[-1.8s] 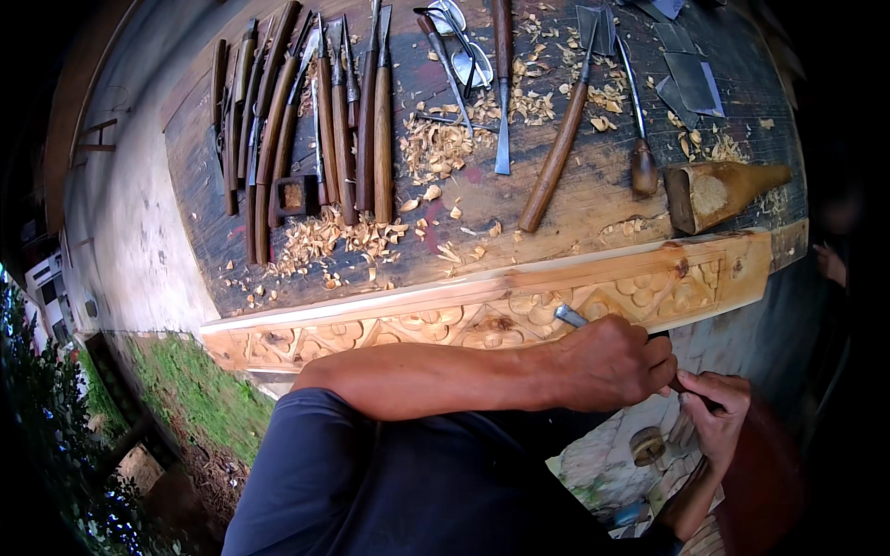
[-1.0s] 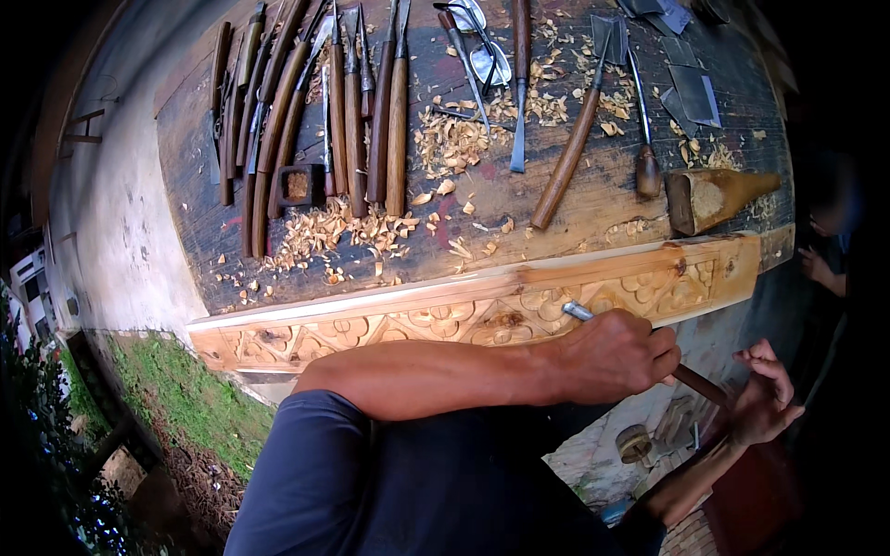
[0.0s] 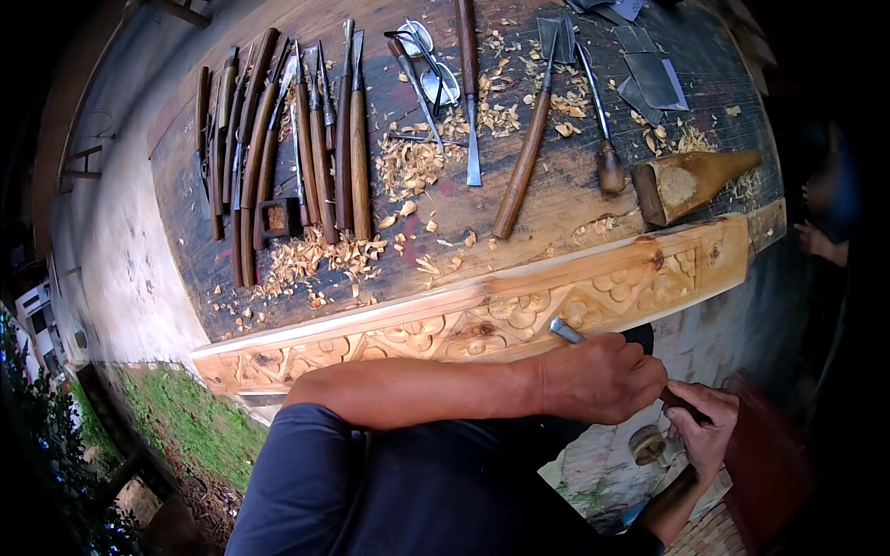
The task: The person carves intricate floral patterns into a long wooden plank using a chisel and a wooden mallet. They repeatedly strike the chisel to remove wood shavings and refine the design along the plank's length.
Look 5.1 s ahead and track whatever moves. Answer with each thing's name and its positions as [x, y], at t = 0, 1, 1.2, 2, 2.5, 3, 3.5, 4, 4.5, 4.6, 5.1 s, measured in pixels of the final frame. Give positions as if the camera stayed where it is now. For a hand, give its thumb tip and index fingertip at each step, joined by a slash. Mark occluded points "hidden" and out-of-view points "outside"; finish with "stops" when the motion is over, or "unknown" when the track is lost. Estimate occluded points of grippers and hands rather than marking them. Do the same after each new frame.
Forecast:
carving chisel with dark wooden handle: [634, 373] [625, 355] [625, 355] [630, 366] [630, 355] [633, 343] [636, 334] [637, 331] [636, 357] [650, 347] [646, 329]
left hand: [632, 389]/[646, 371] [639, 381]/[632, 362] [639, 382]/[631, 362] [629, 380]/[649, 357] [631, 369]/[636, 352] [647, 361]/[646, 340] [651, 350]/[646, 331] [656, 348]/[647, 327] [642, 368]/[667, 340] [651, 361]/[676, 332] [654, 345]/[672, 313]
right hand: [663, 415]/[672, 383] [666, 387]/[665, 361] [663, 386]/[662, 362] [668, 396]/[670, 371] [668, 385]/[671, 362] [677, 367]/[675, 345] [686, 350]/[682, 330] [688, 345]/[683, 323] [686, 381]/[688, 356] [695, 375]/[697, 348] [698, 345]/[695, 322]

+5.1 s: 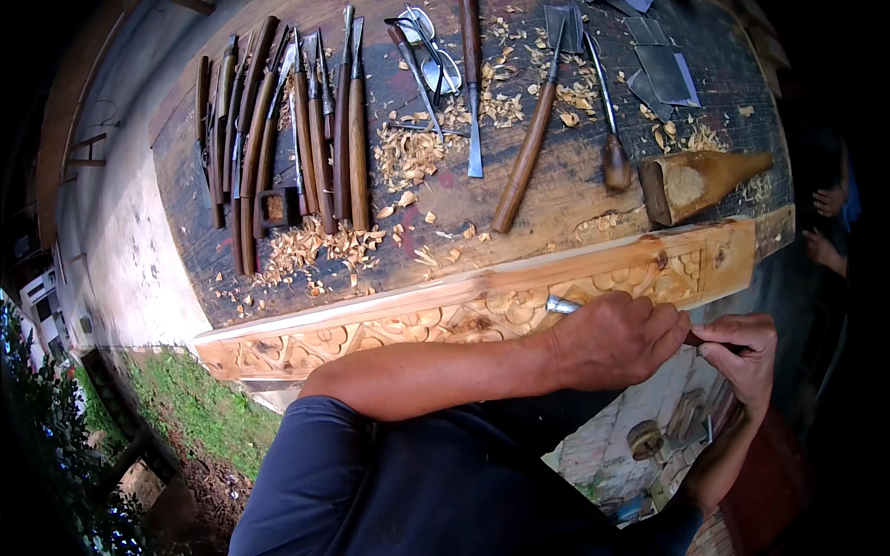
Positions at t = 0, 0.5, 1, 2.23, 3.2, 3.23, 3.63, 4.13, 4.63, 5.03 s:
carving chisel with dark wooden handle: [648, 328] [649, 314] [651, 310] [654, 342] [302, 258] [299, 253] [292, 253] [414, 198] [701, 245] [652, 343]
left hand: [654, 345]/[675, 314] [668, 335]/[673, 306] [668, 328]/[673, 294] [642, 383]/[675, 366] [458, 393]/[453, 383] [451, 389]/[446, 380] [425, 349]/[389, 305] [422, 350]/[354, 291] [530, 380]/[530, 313] [649, 382]/[689, 358]
right hand: [699, 349]/[697, 324] [702, 329]/[698, 309] [703, 317]/[698, 300] [669, 386]/[680, 370] [381, 309]/[345, 269] [370, 297]/[334, 257] [327, 272]/[309, 258] [531, 280]/[535, 243] [713, 336]/[709, 317] [690, 375]/[690, 351]

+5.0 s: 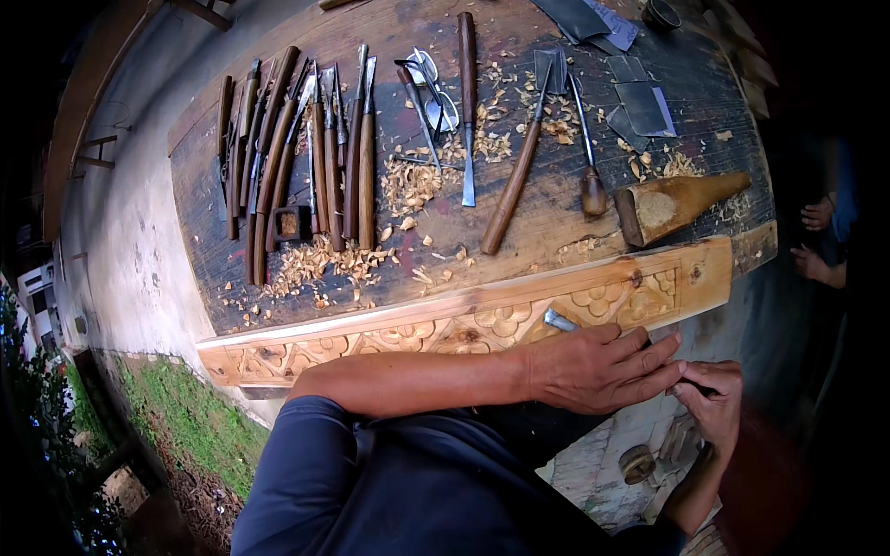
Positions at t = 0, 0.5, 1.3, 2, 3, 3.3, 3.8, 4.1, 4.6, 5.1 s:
carving chisel with dark wooden handle: [633, 357] [627, 347] [626, 330] [620, 315] [629, 346] [631, 339] [631, 338] [630, 338] [636, 334] [634, 313]
left hand: [630, 392]/[666, 368] [625, 361]/[649, 330] [642, 347]/[638, 328] [634, 331]/[630, 316] [632, 360]/[636, 344] [634, 355]/[641, 337] [636, 352]/[645, 333] [635, 354]/[643, 334] [640, 350]/[649, 329] [639, 329]/[652, 300]
right hand: [672, 387]/[670, 364] [671, 374]/[665, 346] [680, 345]/[669, 323] [676, 321]/[664, 302] [675, 369]/[672, 342] [680, 360]/[674, 334] [683, 360]/[676, 331] [683, 359]/[675, 331] [692, 353]/[683, 325] [692, 321]/[680, 298]

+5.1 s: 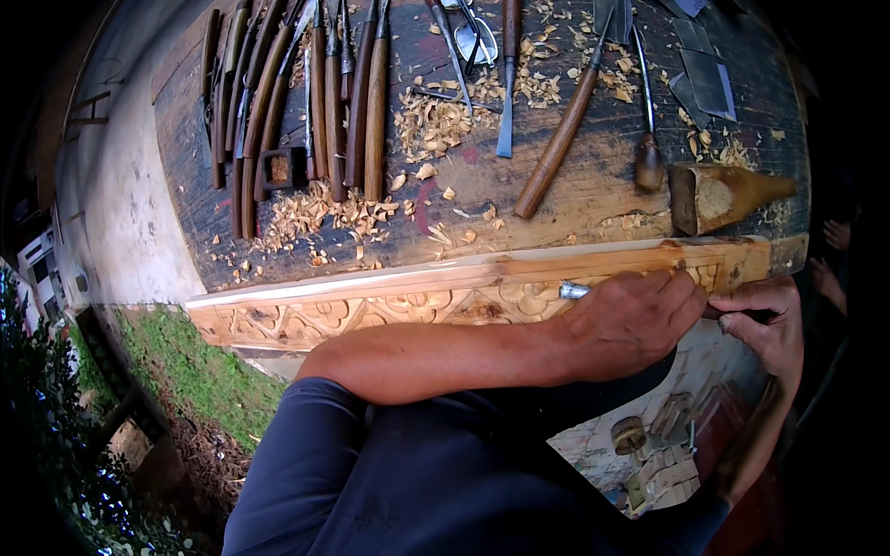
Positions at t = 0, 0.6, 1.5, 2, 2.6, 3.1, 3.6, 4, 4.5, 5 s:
carving chisel with dark wooden handle: [667, 304] [661, 293] [657, 349] [655, 346] [659, 327] [659, 320] [655, 333] [657, 337] [658, 334] [659, 312]
left hand: [671, 324]/[689, 295] [666, 314]/[684, 278] [657, 368]/[681, 339] [656, 364]/[674, 340] [667, 348]/[670, 327] [667, 340]/[668, 321] [666, 349]/[677, 324] [660, 356]/[677, 334] [664, 357]/[679, 333] [676, 336]/[681, 305]
right hand: [723, 325]/[715, 298] [717, 305]/[710, 278] [695, 386]/[703, 359] [695, 380]/[701, 354] [706, 353]/[706, 329] [706, 343]/[706, 322] [704, 359]/[706, 332] [699, 371]/[703, 344] [704, 368]/[705, 343] [713, 336]/[710, 310]

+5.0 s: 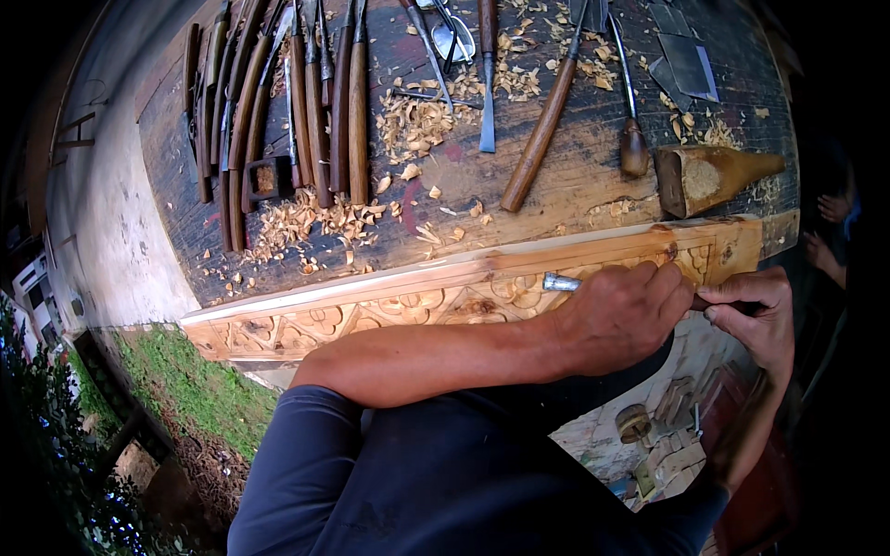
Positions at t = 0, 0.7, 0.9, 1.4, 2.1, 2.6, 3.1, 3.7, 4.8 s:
carving chisel with dark wooden handle: [654, 296] [655, 287] [657, 322] [657, 318] [653, 274] [661, 315] [657, 304] [648, 301] [640, 316]
left hand: [673, 319]/[675, 288] [669, 306]/[682, 270] [664, 339]/[694, 306] [666, 341]/[682, 314] [666, 292]/[680, 260] [663, 338]/[692, 304] [669, 330]/[687, 296] [669, 325]/[677, 289] [664, 349]/[666, 317]
right hand: [710, 317]/[705, 291] [709, 300]/[706, 271] [711, 350]/[713, 318] [704, 351]/[705, 324] [707, 278]/[699, 256] [711, 344]/[710, 316] [710, 327]/[707, 301] [700, 322]/[697, 294] [690, 343]/[692, 317]

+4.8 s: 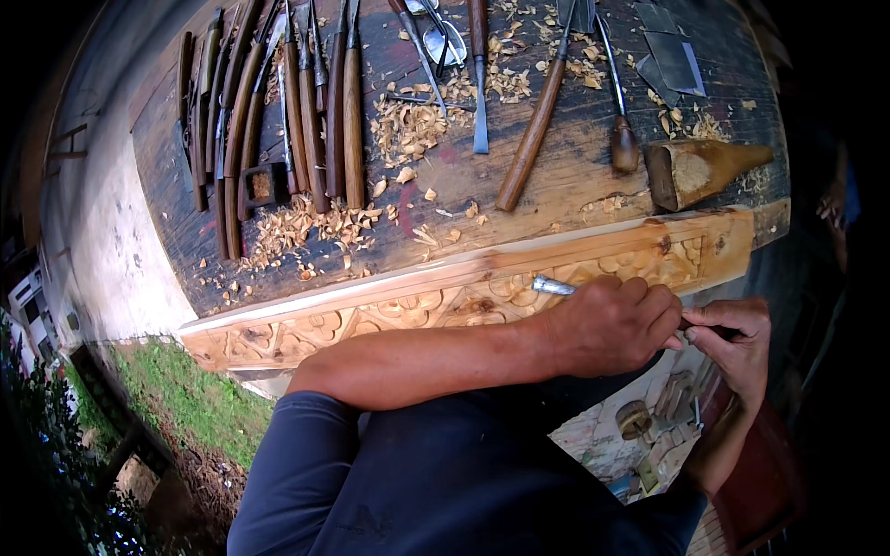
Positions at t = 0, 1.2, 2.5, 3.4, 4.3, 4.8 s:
carving chisel with dark wooden handle: [636, 310] [642, 331] [641, 316] [639, 322] [648, 312] [644, 288]
left hand: [661, 341]/[662, 309] [640, 349]/[669, 324] [654, 339]/[653, 316] [647, 341]/[668, 315] [660, 337]/[673, 311] [662, 307]/[671, 275]
right hand: [687, 334]/[687, 307] [686, 363]/[689, 338] [685, 337]/[686, 320] [686, 350]/[690, 326] [699, 333]/[697, 313] [698, 298]/[693, 279]

